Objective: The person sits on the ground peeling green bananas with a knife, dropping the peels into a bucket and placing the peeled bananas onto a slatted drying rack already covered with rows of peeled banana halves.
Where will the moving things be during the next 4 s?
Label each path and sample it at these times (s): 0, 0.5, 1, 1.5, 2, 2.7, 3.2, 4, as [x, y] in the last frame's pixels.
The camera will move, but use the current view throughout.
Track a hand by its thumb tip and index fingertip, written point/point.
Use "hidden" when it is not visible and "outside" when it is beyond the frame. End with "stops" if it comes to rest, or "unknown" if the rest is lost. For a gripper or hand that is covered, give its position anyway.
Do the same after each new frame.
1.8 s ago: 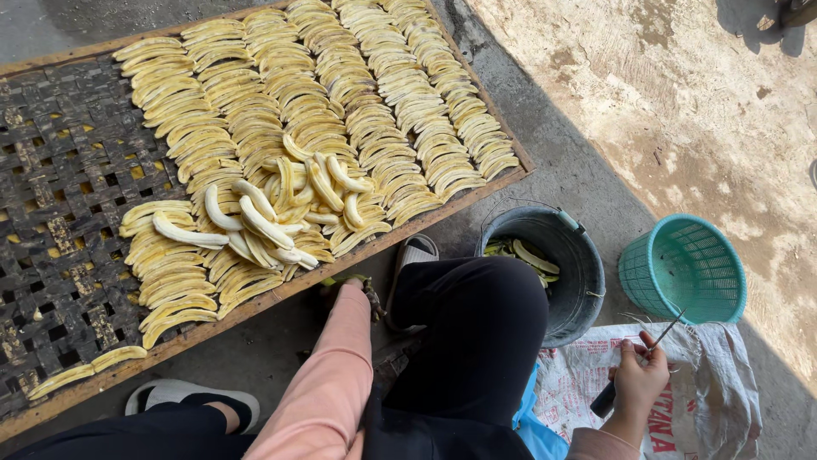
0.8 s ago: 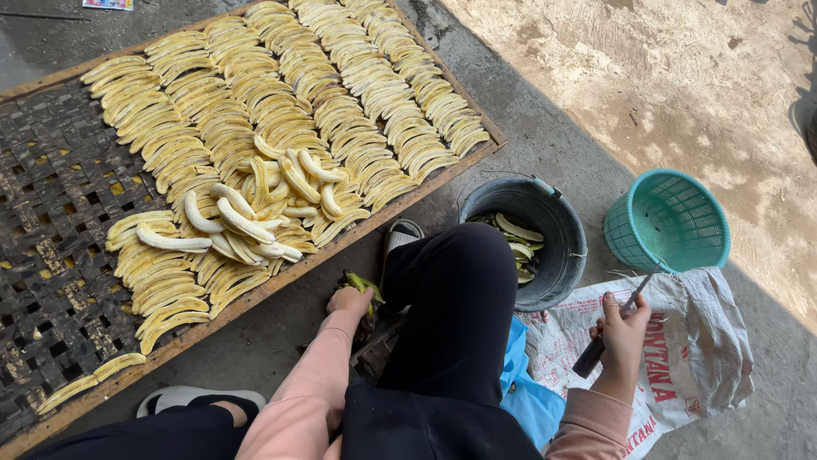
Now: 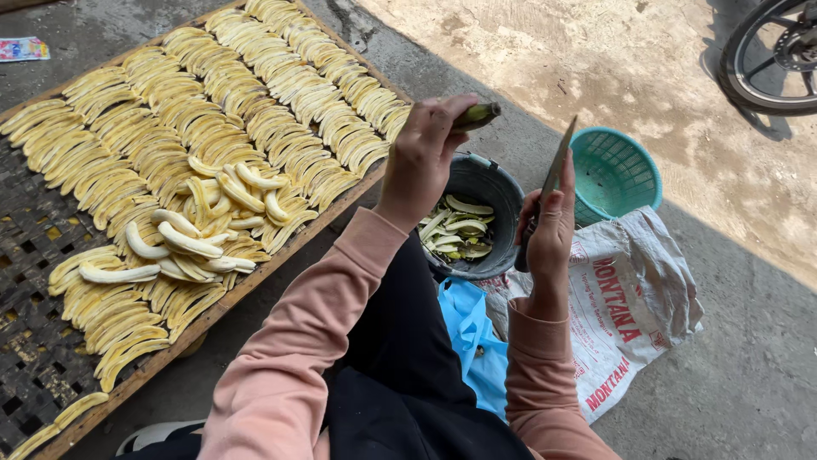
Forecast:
long knife with dark handle: [546, 192] [531, 144] [504, 215] [520, 160] [563, 143] [532, 145] [479, 190] [435, 188]
banana: [467, 118] [484, 139] [417, 109] [466, 135] [484, 149] [475, 153] [434, 154] [431, 165]
left hand: [464, 134]/[467, 100] [498, 156]/[514, 140] [421, 102]/[398, 88] [473, 135]/[472, 127] [478, 145]/[495, 147] [493, 177]/[480, 138] [416, 119]/[428, 110] [406, 126]/[422, 127]
right hand: [560, 199]/[564, 165] [535, 157]/[524, 148] [517, 192]/[496, 202] [497, 159]/[501, 151] [545, 142]/[554, 137] [522, 141]/[517, 150] [487, 199]/[490, 170] [441, 205]/[444, 172]

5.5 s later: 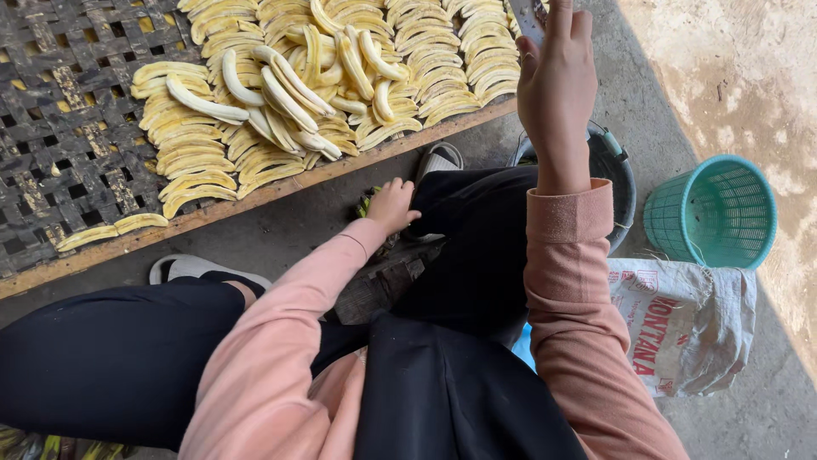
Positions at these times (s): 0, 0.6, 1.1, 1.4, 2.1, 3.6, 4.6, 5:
long knife with dark handle: [531, 23] [498, 97] [714, 84] [675, 230] [615, 282] [596, 211] [697, 169] [660, 163]
bunch of green bananas on a stem: [374, 207] [401, 213] [714, 72] [650, 182] [520, 280] stops
banana: hidden hidden [683, 82] [660, 235] [597, 241] [584, 95] [621, 156] [603, 165]
left hand: [421, 215]/[411, 187] [391, 202]/[402, 203] [642, 90]/[645, 56] [624, 218]/[634, 195] [587, 238]/[580, 250] [585, 100]/[567, 64] [604, 152]/[613, 155] [596, 135]/[596, 139]
right hand: [525, 45]/outside [468, 129]/[474, 70] [670, 103]/[682, 61] [656, 245]/[663, 237] [588, 273]/[615, 256] [632, 190]/[605, 189] [685, 156]/[688, 144] [631, 153]/[621, 158]

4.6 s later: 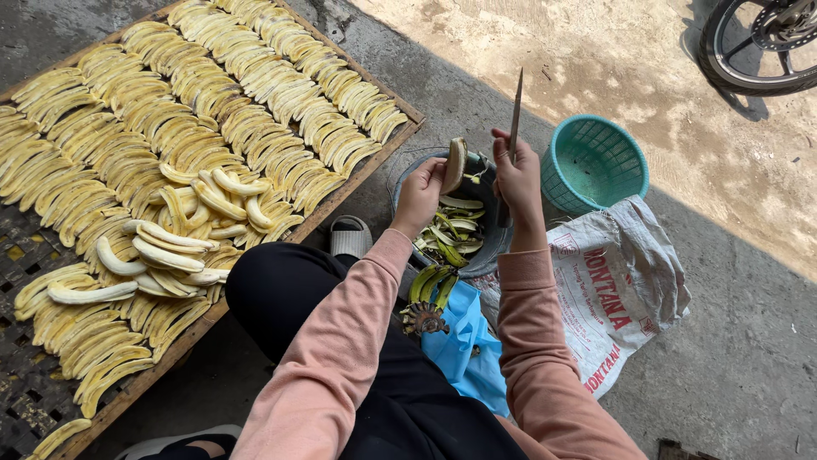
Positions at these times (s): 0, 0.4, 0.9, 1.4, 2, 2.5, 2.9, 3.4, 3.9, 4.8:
long knife with dark handle: [512, 147] [476, 157] [528, 152] [407, 211] [405, 204] [398, 186] [425, 154] [479, 283] [483, 288] [467, 212]
banana: [454, 165] [442, 179] [418, 185] [386, 184] [393, 182] [379, 188] [213, 188] [198, 215] stops
banana: hidden hidden hidden hidden hidden hidden hidden hidden [473, 299] [431, 205]
left hand: [442, 167]/[453, 166] [427, 158]/[436, 160] [404, 151]/[416, 143] [361, 146]/[371, 138] [372, 152]/[385, 148] [365, 154]/[391, 145] [219, 165]/[209, 174] [444, 309]/[401, 283] [428, 290]/[428, 294] [438, 220]/[434, 196]
right hand: [497, 143]/[496, 133] [452, 161]/[449, 167] [501, 146]/[544, 116] [413, 226]/[406, 194] [410, 213]/[405, 183] [401, 197]/[394, 157] [433, 180]/[443, 130] [456, 287]/[464, 278] [459, 297]/[475, 293] [474, 226]/[486, 188]

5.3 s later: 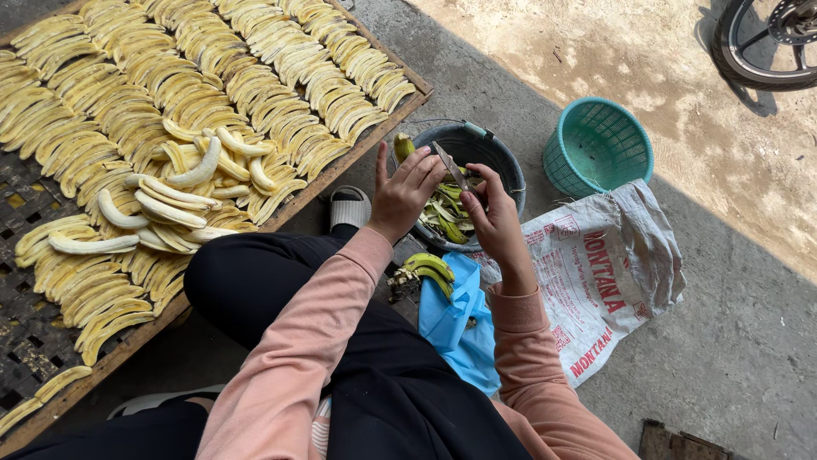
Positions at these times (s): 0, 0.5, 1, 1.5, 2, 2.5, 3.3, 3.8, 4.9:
long knife with dark handle: [460, 179] [478, 179] [462, 136] [473, 162] [441, 150] [515, 169] [442, 152] [379, 197] [352, 188]
banana: [415, 156] [406, 148] [428, 154] [395, 149] [420, 151] [380, 156] [411, 152] [345, 161] [337, 168]
left hand: [433, 176]/[443, 163] [396, 149]/[404, 127] [425, 165]/[423, 148] [390, 143]/[401, 138] [424, 159]/[418, 142] [351, 150]/[361, 144] [396, 154]/[405, 159] [312, 122]/[330, 112] [300, 123]/[317, 118]
right hand: [462, 194]/[470, 167] [483, 158]/[473, 173] [436, 143]/[438, 138] [453, 160]/[448, 160] [419, 154]/[424, 142] [501, 147]/[500, 148] [414, 167]/[429, 147] [386, 206]/[378, 172] [358, 201]/[350, 167]

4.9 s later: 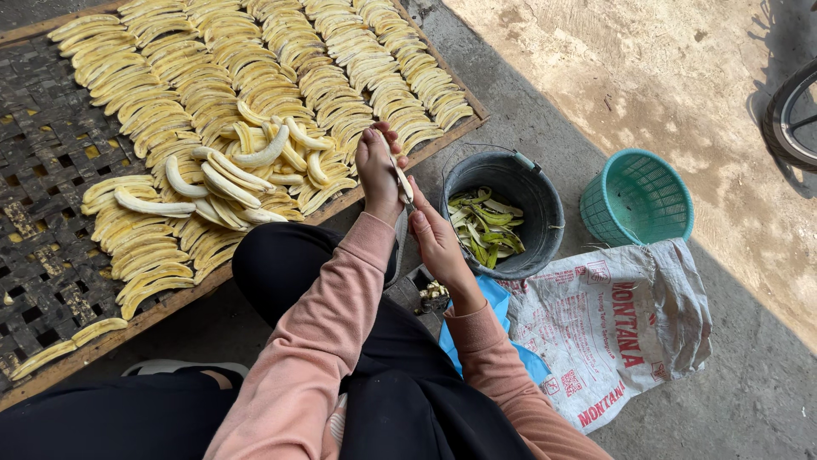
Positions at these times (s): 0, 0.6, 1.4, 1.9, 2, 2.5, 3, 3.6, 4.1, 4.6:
long knife with dark handle: [407, 198] [402, 190] [486, 262] [449, 264] [471, 263] [493, 281] [517, 232] [511, 228] [456, 285] [507, 280]
bunch of green bananas on a stem: [433, 295] [433, 295] [433, 295] [445, 286] [454, 274] [448, 292] [441, 297] [441, 297] [438, 293] [467, 258]
banana: [400, 178] [392, 179] [264, 121] stops
small green banana: hidden hidden hidden hidden hidden [494, 314] [483, 249] [409, 193] [417, 174] [417, 174]
banana: hidden hidden hidden hidden hidden [450, 310] [448, 309] [448, 309] [445, 317] [471, 292]
left hand: [368, 129]/[385, 127] [377, 142]/[393, 143] [310, 130]/[314, 119] [431, 301]/[425, 285] [442, 279]/[433, 269] [440, 279]/[435, 268] [484, 252]/[496, 239] [452, 225]/[451, 217] [416, 242]/[426, 212] [447, 247]/[460, 216]
right hand: [412, 212]/[408, 178] [392, 183]/[393, 150] [474, 281]/[486, 261] [459, 289]/[462, 274] [464, 284]/[477, 278] [486, 306]/[498, 298] [484, 244]/[501, 223] [509, 230]/[518, 205] [446, 306]/[458, 284] [486, 270]/[486, 255]

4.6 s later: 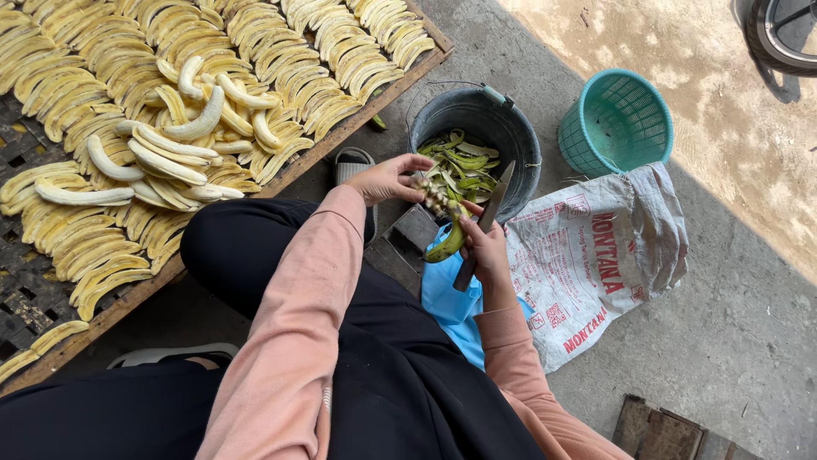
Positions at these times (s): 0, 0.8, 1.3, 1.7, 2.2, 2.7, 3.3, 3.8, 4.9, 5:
long knife with dark handle: [485, 225] [539, 210] [490, 181] [479, 144] [503, 151] [489, 148] [568, 79] [493, 97] [528, 113] [503, 111]
bunch of green bananas on a stem: [440, 208] [463, 124] [482, 151] hidden hidden hidden hidden hidden hidden hidden
banana: [448, 243] [504, 209] [449, 139] [464, 140] [475, 137] [377, 84] [469, 147] [460, 103] [414, 110] [443, 103]
left hand: [420, 198]/[431, 163] [458, 139]/[453, 132] [462, 141]/[448, 113] [462, 140]/[469, 114] [463, 140]/[474, 118] [390, 79]/[357, 62] [454, 166]/[465, 148] [452, 130]/[455, 109] [412, 95]/[412, 81] [446, 113]/[443, 93]
right hand: [463, 218]/[462, 202] [527, 194]/[524, 180] [477, 186]/[505, 151] [477, 156]/[496, 129] [527, 129]/[493, 133] [495, 132]/[511, 122] [551, 80]/[552, 83] [472, 94]/[464, 92] [505, 108]/[521, 86] [479, 111]/[478, 97]

